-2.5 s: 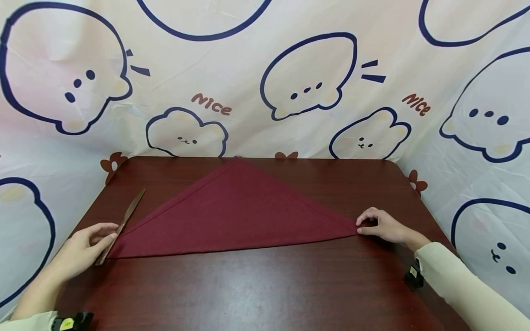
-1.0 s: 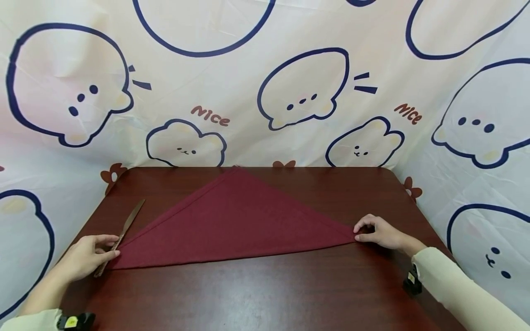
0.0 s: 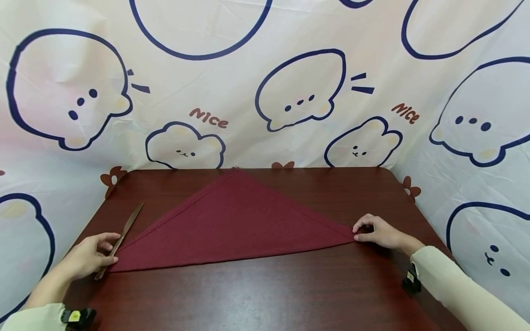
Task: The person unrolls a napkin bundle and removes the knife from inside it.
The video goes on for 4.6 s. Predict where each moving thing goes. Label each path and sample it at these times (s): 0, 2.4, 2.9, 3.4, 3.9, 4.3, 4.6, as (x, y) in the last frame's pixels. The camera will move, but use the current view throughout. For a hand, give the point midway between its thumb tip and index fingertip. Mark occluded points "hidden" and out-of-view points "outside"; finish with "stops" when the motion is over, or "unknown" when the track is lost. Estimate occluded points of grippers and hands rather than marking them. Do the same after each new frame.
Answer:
copper-colored table knife: (122, 239) (120, 235) (118, 233) (120, 228) (125, 225) (128, 222) (136, 220)
left hand: (114, 247) (115, 240) (111, 237) (113, 234) (120, 231) (125, 229) (133, 227)

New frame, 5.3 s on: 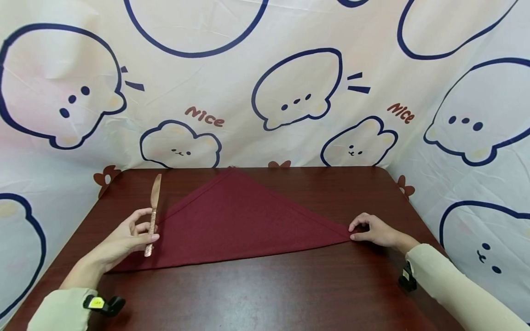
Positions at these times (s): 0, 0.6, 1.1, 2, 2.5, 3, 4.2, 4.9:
copper-colored table knife: (153, 215) (166, 213) (178, 212) (206, 208) (220, 203) (234, 200) (259, 194) (276, 192)
left hand: (152, 223) (165, 221) (177, 220) (204, 216) (219, 210) (232, 206) (258, 201) (275, 199)

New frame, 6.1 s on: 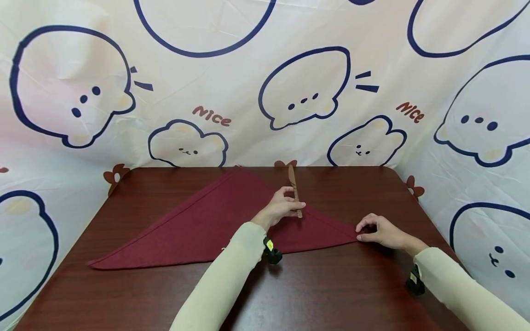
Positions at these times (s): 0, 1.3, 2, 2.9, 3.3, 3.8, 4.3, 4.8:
copper-colored table knife: (296, 191) (305, 191) (305, 190) (306, 190) (307, 191) (315, 191) stops
left hand: (294, 196) (303, 195) (302, 193) (303, 189) (304, 190) (306, 188) (305, 188) (301, 192)

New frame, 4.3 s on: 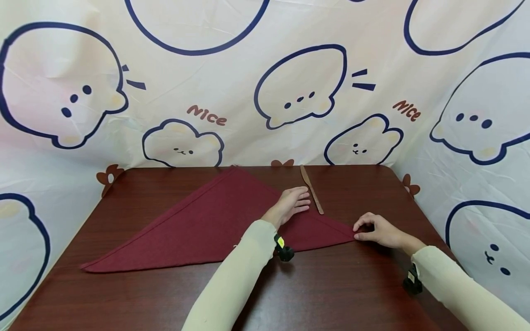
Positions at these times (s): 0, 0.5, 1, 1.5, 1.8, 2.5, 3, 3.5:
left hand: (301, 188) (298, 192) (294, 194) (282, 199) (280, 200) (268, 206) (260, 207) (250, 210)

